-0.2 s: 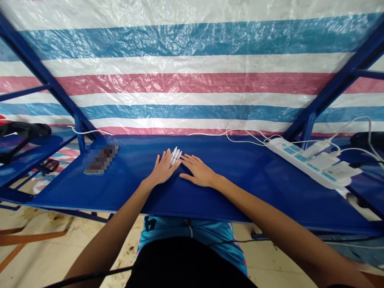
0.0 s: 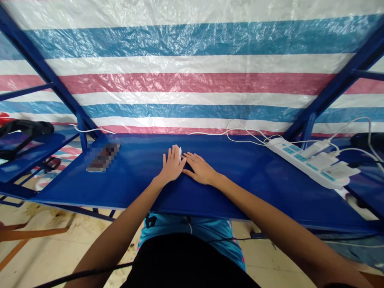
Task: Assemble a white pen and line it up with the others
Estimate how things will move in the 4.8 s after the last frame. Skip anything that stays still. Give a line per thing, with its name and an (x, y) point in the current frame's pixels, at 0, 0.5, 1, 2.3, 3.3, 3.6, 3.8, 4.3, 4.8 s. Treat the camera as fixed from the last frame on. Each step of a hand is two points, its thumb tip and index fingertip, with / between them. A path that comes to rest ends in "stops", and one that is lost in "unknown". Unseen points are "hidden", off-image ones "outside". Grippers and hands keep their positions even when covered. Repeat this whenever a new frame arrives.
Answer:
left hand: (184, 159)/(177, 147) (182, 164)/(180, 151) (183, 162)/(182, 150) (181, 173)/(168, 157) stops
right hand: (179, 171)/(176, 158) (179, 173)/(176, 158) (181, 172)/(178, 157) (179, 176)/(189, 156) unknown

